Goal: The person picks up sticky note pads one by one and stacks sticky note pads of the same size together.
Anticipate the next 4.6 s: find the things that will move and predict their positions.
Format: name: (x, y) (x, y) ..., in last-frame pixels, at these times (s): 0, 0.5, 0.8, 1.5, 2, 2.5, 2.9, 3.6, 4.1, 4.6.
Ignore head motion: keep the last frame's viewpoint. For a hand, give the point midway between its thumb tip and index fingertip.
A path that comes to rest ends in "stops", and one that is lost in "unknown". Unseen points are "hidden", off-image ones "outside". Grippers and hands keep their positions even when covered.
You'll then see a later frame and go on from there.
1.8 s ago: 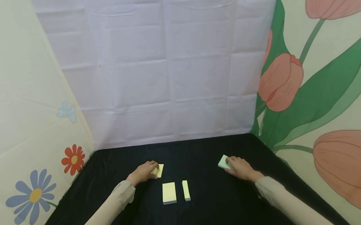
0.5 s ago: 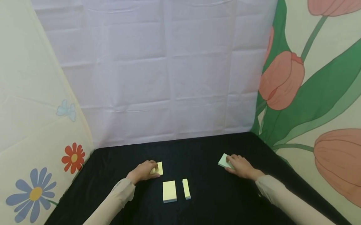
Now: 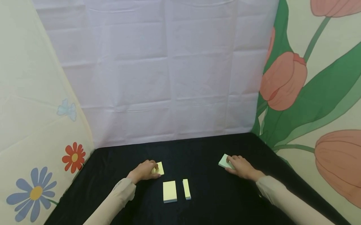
green square sticky note pad: (227, 162) (226, 162) (227, 162) (226, 162) (224, 164) (223, 165) (221, 166) (219, 169) (218, 171) (217, 174)
right hand: (234, 166) (235, 166) (236, 166) (236, 167) (234, 168) (233, 169) (231, 170) (228, 173) (227, 176) (225, 180)

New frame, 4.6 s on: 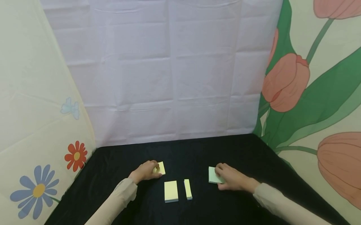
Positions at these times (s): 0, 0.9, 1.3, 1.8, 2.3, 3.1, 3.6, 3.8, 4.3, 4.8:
green square sticky note pad: (217, 175) (214, 180) (212, 181) (210, 183) (208, 185) stops
right hand: (225, 181) (222, 185) (221, 187) (219, 189) (217, 191) stops

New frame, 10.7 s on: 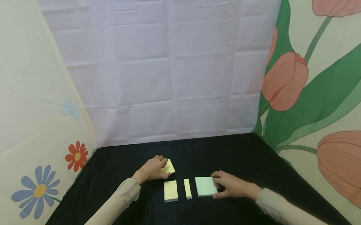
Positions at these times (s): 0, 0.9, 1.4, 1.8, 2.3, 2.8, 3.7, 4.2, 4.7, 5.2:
yellow square sticky note pad: (166, 167) (168, 167) (170, 169) (172, 169) (172, 169) (174, 169) (177, 170) (180, 172) (184, 173) (188, 174)
left hand: (175, 171) (177, 171) (178, 172) (181, 173) (181, 174) (182, 173) (185, 174) (189, 177) (192, 177) (197, 179)

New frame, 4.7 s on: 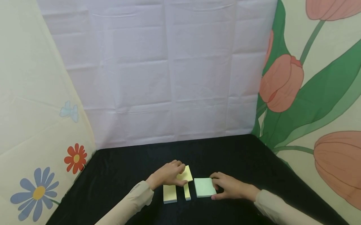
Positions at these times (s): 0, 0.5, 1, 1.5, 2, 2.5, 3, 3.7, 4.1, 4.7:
yellow square sticky note pad: (183, 174) (187, 175) (191, 177) (194, 179) (197, 180) (198, 180) (200, 180) (202, 182) (203, 182) (205, 183)
left hand: (192, 178) (196, 180) (199, 181) (202, 183) (205, 184) (207, 185) (209, 185) (210, 186) (212, 186) (214, 187)

